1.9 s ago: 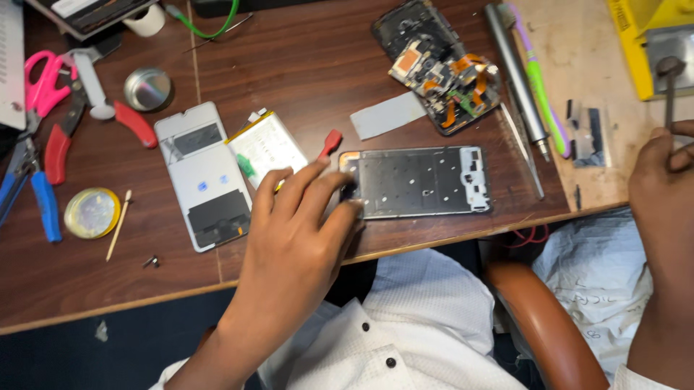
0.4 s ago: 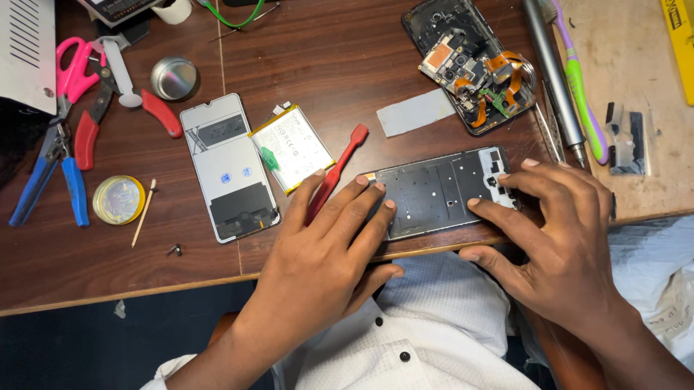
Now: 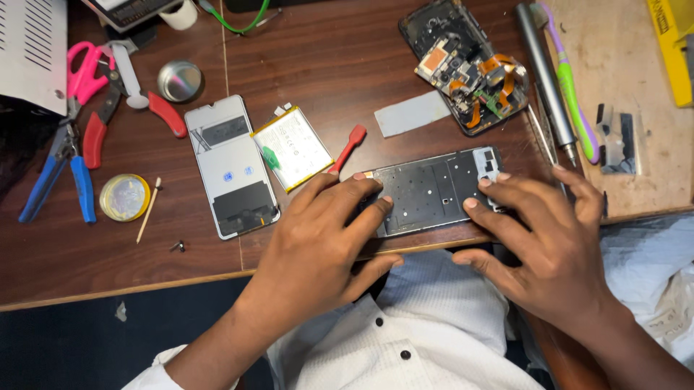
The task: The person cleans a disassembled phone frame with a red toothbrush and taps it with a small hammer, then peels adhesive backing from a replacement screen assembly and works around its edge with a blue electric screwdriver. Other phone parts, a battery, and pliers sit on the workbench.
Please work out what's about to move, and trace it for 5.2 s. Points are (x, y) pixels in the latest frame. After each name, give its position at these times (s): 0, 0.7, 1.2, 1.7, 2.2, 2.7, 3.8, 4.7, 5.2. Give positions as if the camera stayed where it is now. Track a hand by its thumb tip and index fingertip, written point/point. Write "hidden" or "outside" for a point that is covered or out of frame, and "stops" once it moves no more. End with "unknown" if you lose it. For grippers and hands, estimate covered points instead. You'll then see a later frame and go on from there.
black phone frame: (429, 193) (445, 211) (472, 228) (472, 253) (488, 272) (489, 299) (487, 266) (485, 280) (453, 231)
left hand: (396, 263)/(383, 201) (410, 253)/(372, 181) (383, 235)/(385, 223) (383, 250)/(389, 246) (392, 260)/(406, 248) (391, 255)/(411, 261) (420, 270)/(413, 254) (422, 270)/(405, 261) (419, 251)/(398, 235)
right hand: (457, 259)/(471, 205) (484, 247)/(510, 200) (531, 229)/(547, 214) (524, 261)/(549, 230) (496, 284)/(506, 249) (487, 301)/(510, 270) (490, 266)/(505, 250) (492, 275)/(518, 264) (496, 221)/(515, 156)

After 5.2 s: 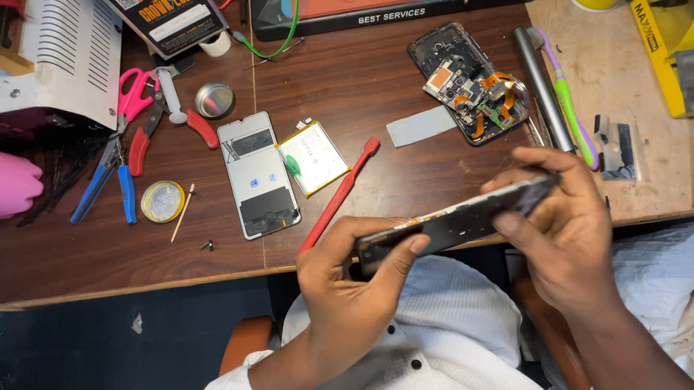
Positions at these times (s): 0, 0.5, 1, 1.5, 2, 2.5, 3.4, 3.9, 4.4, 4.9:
black phone frame: (458, 223) (508, 245) (505, 230) (501, 226) (499, 221) (500, 222) (499, 219) (502, 211) (497, 211) (487, 217)
left hand: (426, 240)/(407, 226) (523, 301)/(503, 234) (562, 322)/(499, 215) (551, 316)/(495, 213) (544, 300)/(493, 202) (551, 310)/(495, 208) (569, 299)/(510, 248) (594, 290)/(527, 242) (583, 289)/(520, 238) (560, 298)/(507, 241)
right hand: (498, 215)/(514, 156) (478, 192)/(466, 157) (485, 184)/(466, 161) (481, 186)/(463, 161) (479, 193)/(461, 163) (474, 191)/(458, 164) (488, 190)/(456, 160) (481, 201)/(455, 165) (479, 204)/(454, 170) (485, 187)/(454, 168)

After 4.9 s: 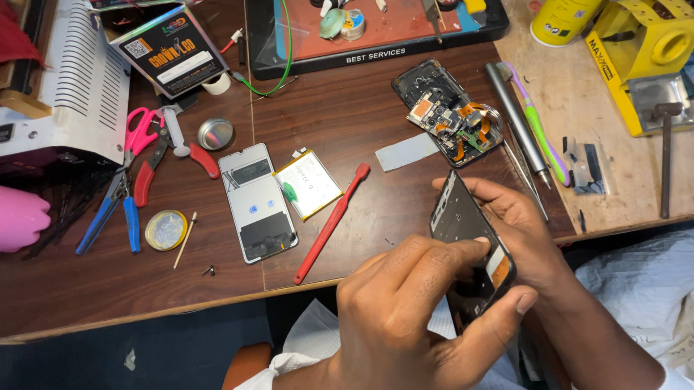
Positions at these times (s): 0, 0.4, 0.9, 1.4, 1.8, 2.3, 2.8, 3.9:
black phone frame: (470, 232) (456, 235) (423, 211) (414, 211) stops
red toothbrush: (333, 222) (333, 222) (333, 222) (333, 222) (332, 214) (364, 238) (373, 235) (368, 239)
small hammer: (666, 156) (666, 156) hidden hidden hidden hidden (525, 261) (461, 270)
left hand: (527, 298)/(479, 250) (481, 292)/(457, 247) (356, 253)/(379, 227) (354, 250)/(373, 226) (331, 228)/(318, 220) (336, 257)/(348, 234) (339, 252)/(358, 231) (339, 256)/(346, 246)
right hand: (466, 204)/(438, 188) (484, 194)/(454, 181) (503, 209)/(495, 189) (499, 226)/(496, 208) (615, 170)/(616, 163) (623, 157)/(622, 151) (556, 287)/(536, 274) (493, 293)/(486, 292)

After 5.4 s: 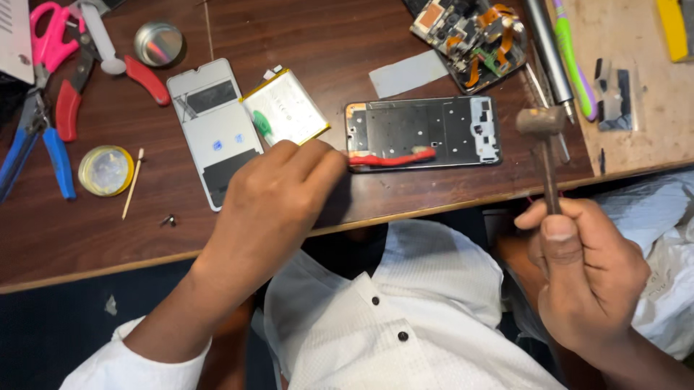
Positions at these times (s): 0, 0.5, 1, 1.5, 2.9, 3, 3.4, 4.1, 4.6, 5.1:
black phone frame: (423, 133) (423, 133) (423, 133) (423, 133) (423, 133) (423, 133) (423, 133) (448, 140) (479, 177) (496, 184)
red toothbrush: (356, 160) (339, 156) (339, 158) (363, 148) (327, 141) (295, 149) (326, 143) (330, 151) stops
small hammer: (549, 182) (524, 187) (632, 257) (554, 178) hidden hidden hidden outside stops
left hand: (314, 181)/(329, 170) (301, 162)/(314, 153) (299, 175)/(316, 157) (314, 168)/(334, 147) (307, 163)/(307, 148) (287, 172)/(280, 160) (329, 176)/(321, 156) (417, 196)/(400, 115) (447, 236)/(424, 134) (396, 194)/(447, 248)
right hand: (550, 223)/(525, 222) (536, 225)/(512, 227) (493, 207)/(478, 210) (553, 223)/(529, 229) (677, 171)/(654, 181) (676, 162)/(661, 173) (653, 132)/(651, 139) (670, 163)/(678, 158) (569, 139)/(559, 90) (581, 153)/(589, 128)

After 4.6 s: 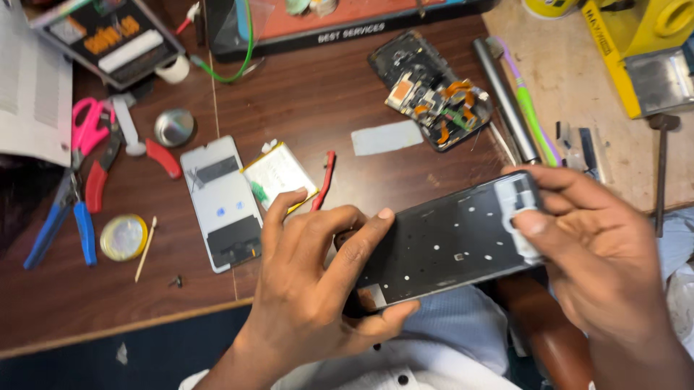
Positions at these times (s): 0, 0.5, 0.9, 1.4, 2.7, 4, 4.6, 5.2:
black phone frame: (445, 244) (469, 245) (480, 256) (487, 266) (475, 251) (478, 246) (470, 250) (472, 239)
left hand: (414, 304)/(383, 215) (361, 269)/(415, 315) (358, 263)/(422, 305) (368, 259)/(424, 295) (399, 272)/(418, 252) (520, 351)/(452, 256) (512, 358)/(452, 256) (515, 334)/(464, 236)
right hand: (519, 210)/(510, 163) (536, 219)/(547, 192) (554, 228)/(550, 191) (528, 264)/(510, 207) (494, 263)/(503, 226) (428, 232)/(411, 199) (435, 217)/(421, 191) (437, 228)/(425, 206)

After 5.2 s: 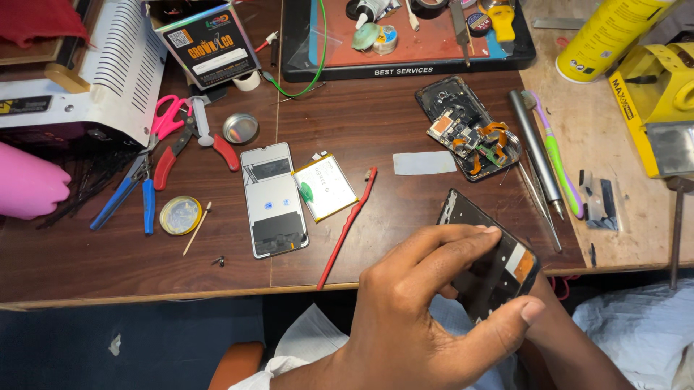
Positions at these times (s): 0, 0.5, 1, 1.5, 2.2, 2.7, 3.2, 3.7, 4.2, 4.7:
black phone frame: (490, 260) (485, 265) (488, 268) (483, 266) (486, 263) (483, 267) (448, 242) (475, 256) (461, 259) (456, 259)
left hand: (532, 313)/(492, 234) (518, 320)/(490, 247) (526, 322)/(497, 250) (518, 319)/(491, 249) (518, 320)/(492, 253) (509, 329)/(490, 263) (424, 288)/(391, 193) (496, 331)/(466, 264) (478, 322)/(448, 257) (468, 324)/(443, 257)
right hand: (457, 247)/(447, 227) (462, 254)/(453, 236) (467, 255)/(459, 241) (471, 253)/(462, 243) (478, 256)/(468, 249) (475, 251)/(463, 238) (476, 240)/(507, 229) (448, 263)/(459, 237) (440, 275)/(451, 248) (437, 262)/(452, 226)

